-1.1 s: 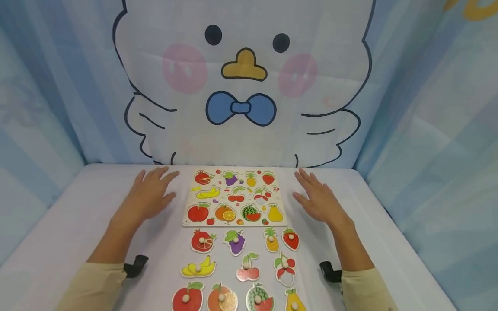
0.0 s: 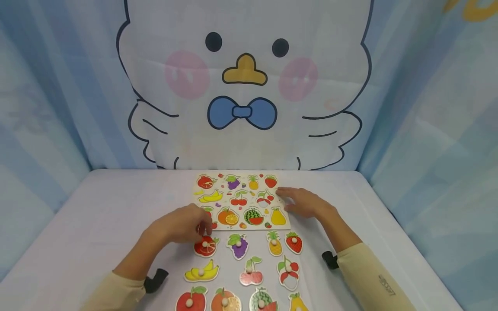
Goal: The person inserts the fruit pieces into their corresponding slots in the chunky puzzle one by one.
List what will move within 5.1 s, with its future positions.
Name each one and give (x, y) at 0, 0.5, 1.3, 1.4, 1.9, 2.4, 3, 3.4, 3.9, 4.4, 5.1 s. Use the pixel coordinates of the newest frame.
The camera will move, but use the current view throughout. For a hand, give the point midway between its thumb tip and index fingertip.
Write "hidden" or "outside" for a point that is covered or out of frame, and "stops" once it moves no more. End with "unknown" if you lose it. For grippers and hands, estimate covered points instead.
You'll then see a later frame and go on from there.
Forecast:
red pomegranate puzzle piece: (205, 246) (206, 246) (206, 245) (207, 242) (204, 223) (202, 209) (203, 194) (204, 185) stops
left hand: (211, 239) (213, 247) (211, 245) (212, 243) (209, 224) (207, 210) (208, 195) (208, 186) (209, 182) stops

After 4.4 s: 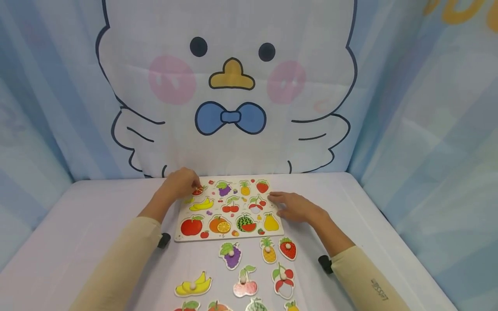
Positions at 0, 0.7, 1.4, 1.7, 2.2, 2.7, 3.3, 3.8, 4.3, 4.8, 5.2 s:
purple grape puzzle piece: (230, 255) (230, 255) (230, 255) (230, 255) (230, 255) (230, 255) (231, 255) (232, 255) (231, 255) (228, 246) (227, 237)
left hand: (201, 189) (202, 189) (207, 199) (213, 214) (225, 234) (235, 252) (237, 254) (238, 254) (237, 253) (234, 244) (233, 235)

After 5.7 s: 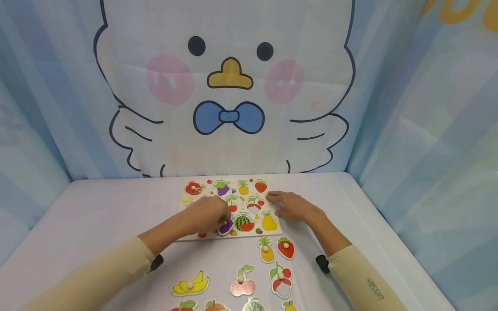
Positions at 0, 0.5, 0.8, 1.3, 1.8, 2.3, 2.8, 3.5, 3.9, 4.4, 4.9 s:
purple grape puzzle piece: (224, 225) (223, 211) (221, 202) (221, 193) (222, 189) stops
left hand: (230, 223) (229, 211) (227, 203) (226, 193) (227, 189) (227, 188) (228, 189) (228, 191) (228, 193) (234, 207) (254, 226)

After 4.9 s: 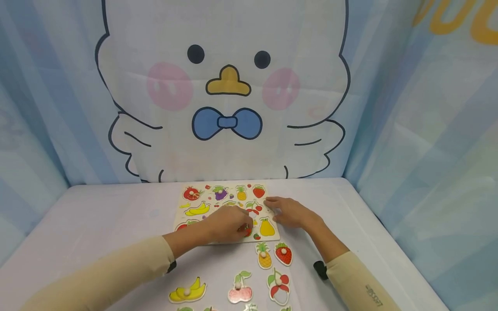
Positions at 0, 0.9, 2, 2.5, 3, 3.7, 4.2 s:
yellow pineapple puzzle piece: (264, 257) (265, 257) (259, 248) (252, 231) (246, 215) (242, 202) (240, 195)
left hand: (252, 231) (265, 254) (263, 245) (256, 230) (249, 213) (244, 202) (243, 194)

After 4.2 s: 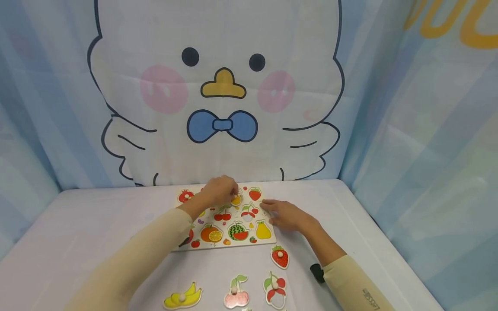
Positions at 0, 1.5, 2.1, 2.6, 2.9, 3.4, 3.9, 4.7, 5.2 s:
left hand: (239, 197) (240, 196) (238, 199) (240, 202) (246, 213) (263, 235) (278, 253) (283, 257) (283, 257)

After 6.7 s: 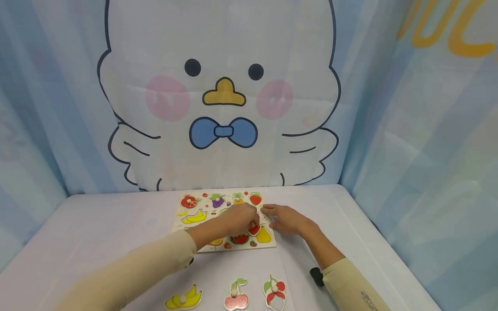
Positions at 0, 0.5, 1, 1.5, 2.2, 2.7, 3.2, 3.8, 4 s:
red strawberry puzzle piece: (253, 226) (252, 212) (254, 202) stops
left hand: (257, 226) (256, 211) (256, 204) (259, 200) (259, 199) (259, 200) (257, 203) stops

